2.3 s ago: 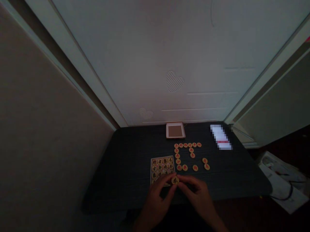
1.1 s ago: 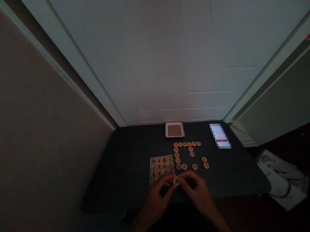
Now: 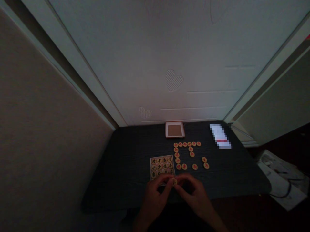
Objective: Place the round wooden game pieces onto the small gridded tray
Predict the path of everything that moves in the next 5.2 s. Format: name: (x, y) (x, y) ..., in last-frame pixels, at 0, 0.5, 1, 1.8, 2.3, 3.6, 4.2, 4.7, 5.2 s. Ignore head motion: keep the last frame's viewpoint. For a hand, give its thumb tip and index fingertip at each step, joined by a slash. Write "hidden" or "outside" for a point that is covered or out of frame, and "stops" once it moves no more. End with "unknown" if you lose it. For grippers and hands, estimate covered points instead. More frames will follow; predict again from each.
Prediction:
left hand: (173, 181)/(175, 179) (173, 186)/(175, 175) (173, 187)/(176, 177) (172, 183)/(175, 181) (171, 184)/(176, 181) (158, 178)/(161, 173) (152, 177)/(154, 173) (151, 174)/(154, 172) (152, 173)/(152, 171)
right hand: (175, 186)/(174, 181) (177, 184)/(176, 180) (175, 183)/(174, 179) (180, 179)/(177, 179) (181, 178)/(177, 179) (180, 181)/(176, 180) (176, 187)/(170, 181) (191, 178)/(187, 175) (208, 167)/(207, 161)

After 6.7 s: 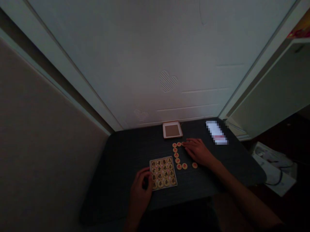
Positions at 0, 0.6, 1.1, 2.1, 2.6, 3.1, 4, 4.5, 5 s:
round wooden piece with red character: (184, 144) (184, 154) (184, 156) (175, 181) (175, 178) (175, 178) (175, 178) (174, 179) (174, 181)
left hand: (151, 177)/(152, 175) (151, 177)/(152, 175) (152, 176)/(152, 175) (174, 180)/(173, 179) (174, 183)/(174, 176) (175, 181)/(176, 176) (175, 181)/(176, 175) (174, 182)/(175, 175) (174, 179)/(174, 179)
right hand: (187, 149)/(182, 146) (186, 156)/(182, 154) (185, 158)/(183, 157) (177, 189)/(172, 180) (178, 185)/(174, 176) (177, 184)/(173, 175) (177, 180)/(173, 175) (176, 183)/(172, 175) (175, 186)/(172, 180)

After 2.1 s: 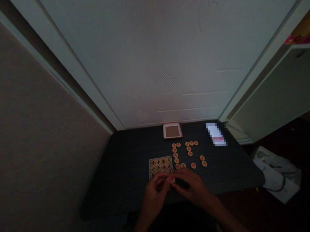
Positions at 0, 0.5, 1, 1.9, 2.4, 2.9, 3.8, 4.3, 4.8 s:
round wooden piece with red character: (172, 180) (173, 177) (173, 177) (173, 177) (172, 178) (172, 179) (173, 177) (170, 178) (166, 171)
left hand: (171, 178)/(171, 178) (171, 181)/(172, 174) (173, 180)/(174, 174) (172, 180)/(174, 174) (172, 180)/(173, 174) (172, 177)/(172, 178) (173, 181)/(174, 173) (171, 182)/(172, 175) (152, 175)/(152, 171)
right hand: (174, 187)/(170, 178) (175, 183)/(172, 174) (174, 183)/(171, 174) (175, 178)/(171, 173) (174, 181)/(170, 174) (172, 184)/(170, 178) (175, 181)/(172, 175) (172, 180)/(170, 176) (166, 171)/(166, 170)

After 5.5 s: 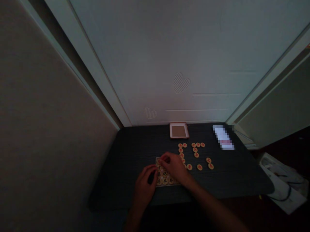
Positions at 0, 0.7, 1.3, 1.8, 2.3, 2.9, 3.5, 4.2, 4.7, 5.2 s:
round wooden piece with red character: (194, 145) (194, 145) (194, 145) (194, 145) (194, 145) (193, 141) (189, 161) (179, 179) (180, 178) (181, 177)
left hand: (156, 173)/(159, 169) (159, 166)/(159, 160) (160, 161)/(159, 158) (161, 162)/(159, 158) (160, 162)/(158, 158) (157, 163)/(155, 159) (169, 171)/(169, 167) (180, 177)/(179, 176) (180, 179)/(181, 175) (181, 181)/(182, 174)
right hand: (160, 159)/(160, 161) (173, 159)/(172, 160) (193, 160)/(191, 161) (203, 154)/(201, 152) (194, 145)/(193, 145) (193, 141)/(192, 141) (189, 168)/(186, 159) (181, 187)/(177, 180) (181, 184)/(179, 176) (183, 182)/(179, 175)

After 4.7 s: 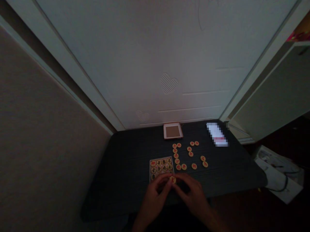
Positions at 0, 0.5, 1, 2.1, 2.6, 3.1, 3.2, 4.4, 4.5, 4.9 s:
round wooden piece with red character: (173, 180) (173, 179) (173, 180) (173, 182) (172, 181) (171, 180) (171, 180) (168, 174) (165, 171) (157, 170)
left hand: (172, 181)/(174, 176) (173, 183)/(174, 176) (173, 183)/(174, 177) (174, 187)/(174, 178) (174, 184)/(174, 178) (169, 179)/(170, 179) (168, 179)/(169, 180) (151, 175)/(152, 173) (149, 174)/(150, 172) (151, 177)/(151, 173)
right hand: (174, 186)/(171, 178) (175, 184)/(172, 177) (176, 182)/(173, 178) (174, 178)/(173, 180) (175, 179)/(174, 180) (172, 185)/(170, 178) (171, 185)/(169, 178) (167, 174)/(168, 172) (165, 171)/(166, 170) (157, 168)/(157, 168)

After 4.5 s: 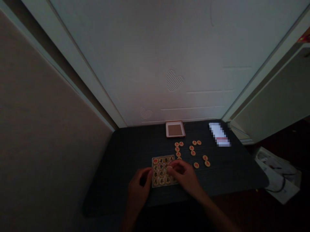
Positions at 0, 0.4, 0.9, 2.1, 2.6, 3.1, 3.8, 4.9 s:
round wooden piece with red character: (169, 169) (161, 168) (155, 169) stops
round wooden piece with red character: (205, 158) (205, 158) (205, 158) (204, 158) (198, 154) (177, 176) (177, 177) (178, 171)
left hand: (152, 172)/(152, 170) (153, 175)/(153, 170) (153, 176)/(154, 171) (152, 167)/(148, 165) (162, 172)/(160, 170) (178, 176)/(179, 175) (177, 177)/(176, 176) (153, 159)/(153, 157)
right hand: (168, 169)/(169, 168) (159, 166)/(160, 166) (157, 167)/(156, 168) (206, 159)/(205, 156) (199, 158)/(197, 152) (179, 185)/(174, 176) (178, 183)/(174, 174) (178, 173)/(177, 169)

